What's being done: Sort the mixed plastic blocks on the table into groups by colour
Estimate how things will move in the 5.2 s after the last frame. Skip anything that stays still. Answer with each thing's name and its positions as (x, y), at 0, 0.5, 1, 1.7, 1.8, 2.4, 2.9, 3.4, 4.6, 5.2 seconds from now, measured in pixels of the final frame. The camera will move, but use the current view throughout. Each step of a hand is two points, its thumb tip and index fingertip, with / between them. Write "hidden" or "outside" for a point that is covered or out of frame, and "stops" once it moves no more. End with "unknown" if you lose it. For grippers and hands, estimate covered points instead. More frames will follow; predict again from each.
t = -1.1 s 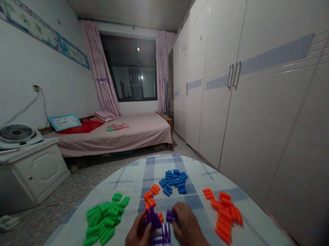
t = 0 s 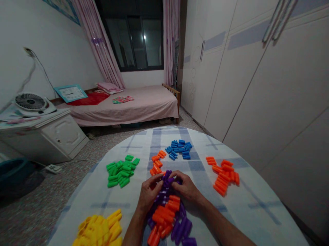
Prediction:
bunch of purple blocks: (167, 178) (180, 174) hidden hidden hidden (177, 176) stops
purple block: (174, 180) (186, 174) hidden hidden hidden hidden (195, 186) stops
small bunch of orange blocks: (159, 156) (159, 156) (159, 156) (157, 157) (155, 159) (155, 162) (185, 152) (242, 171) (240, 178) (240, 178)
left hand: (163, 182)/(164, 175) (156, 176)/(157, 174) (149, 174)/(150, 172) stops
right hand: (174, 184)/(170, 181) (186, 175)/(183, 173) unknown

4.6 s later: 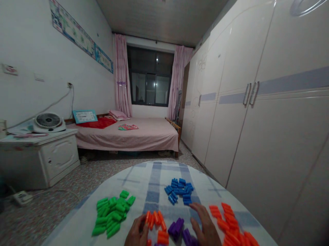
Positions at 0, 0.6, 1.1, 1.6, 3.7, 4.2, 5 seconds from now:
small bunch of orange blocks: (156, 219) (155, 217) (151, 214) (157, 209) (243, 216) stops
right hand: (194, 216)/(190, 205) (160, 222)/(158, 208) (151, 222)/(150, 217) (160, 215)/(155, 211) (248, 235)/(240, 223) unknown

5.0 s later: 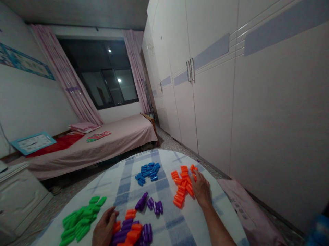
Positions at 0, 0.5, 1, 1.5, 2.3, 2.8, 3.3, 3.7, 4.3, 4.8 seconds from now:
purple block: (158, 208) (158, 208) (158, 208) (158, 208) (158, 208) (158, 208) (158, 208) (158, 208) (161, 200) (146, 195)
left hand: (116, 212)/(115, 209) (116, 213)/(115, 209) (114, 213)/(115, 209) (114, 212)/(115, 209) (118, 213)/(121, 211) (118, 212)/(121, 210) (121, 213)/(125, 209) stops
right hand: (193, 175)/(193, 171) (194, 176)/(192, 172) (194, 176)/(192, 172) (193, 176)/(192, 172) (193, 177)/(192, 173) (192, 176)/(192, 173) (194, 176)/(193, 172) (178, 181)/(176, 172) (159, 205)/(158, 198) (146, 198)/(141, 191)

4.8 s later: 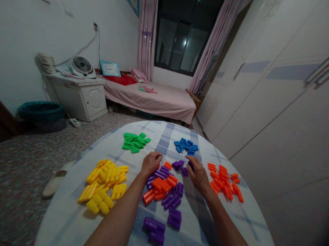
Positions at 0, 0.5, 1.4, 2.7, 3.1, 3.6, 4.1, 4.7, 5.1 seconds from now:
bunch of purple blocks: (178, 165) (183, 164) hidden (173, 173) (173, 173) (173, 173) (173, 173) hidden hidden
purple block: (190, 165) (189, 167) hidden (186, 175) (186, 175) (186, 175) (186, 175) hidden hidden
large bunch of orange blocks: (164, 184) (164, 184) (163, 185) (161, 184) (166, 183) (213, 176) (213, 182) stops
left hand: (161, 157)/(163, 157) (161, 156)/(163, 157) (161, 157)/(163, 157) (161, 157)/(163, 157) (161, 156)/(163, 157) (161, 156)/(163, 157) (161, 157)/(163, 157) (184, 164)/(183, 161) (198, 169)/(192, 163)
right hand: (189, 167)/(185, 158) (185, 167)/(183, 162) (170, 184)/(169, 175) (160, 188)/(161, 185) (166, 186)/(163, 180) (211, 174)/(211, 170) (189, 174)/(189, 163) (178, 178)/(180, 163) (176, 175)/(186, 162)

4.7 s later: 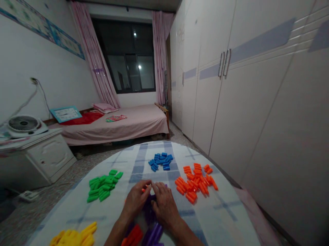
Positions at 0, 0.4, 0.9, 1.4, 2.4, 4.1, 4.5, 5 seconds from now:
left hand: (151, 185)/(153, 181) (166, 182)/(163, 178) (162, 181)/(162, 181) (162, 182)/(161, 184) (161, 190)/(161, 189) (153, 190)/(154, 190) unknown
right hand: (155, 202)/(152, 184) (155, 199)/(158, 179) (157, 195)/(156, 182) (155, 194)/(155, 181) (154, 204)/(153, 185) (151, 204)/(150, 187) stops

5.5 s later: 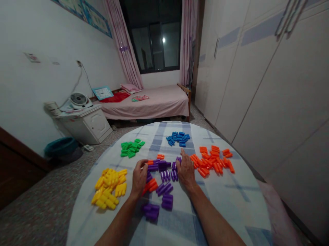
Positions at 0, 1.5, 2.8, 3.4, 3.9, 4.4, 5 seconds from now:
orange block: (160, 156) (158, 156) (154, 157) (149, 161) (167, 158) (187, 154) (218, 163)
orange block: (150, 163) (148, 162) (149, 163) (147, 163) (165, 160) (185, 157) (215, 165)
right hand: (179, 160)/(181, 149) (157, 159)/(157, 152) (153, 157)/(155, 157) (148, 163)/(149, 162) (149, 163)/(149, 163) (188, 157)/(184, 150) (218, 164)/(221, 158)

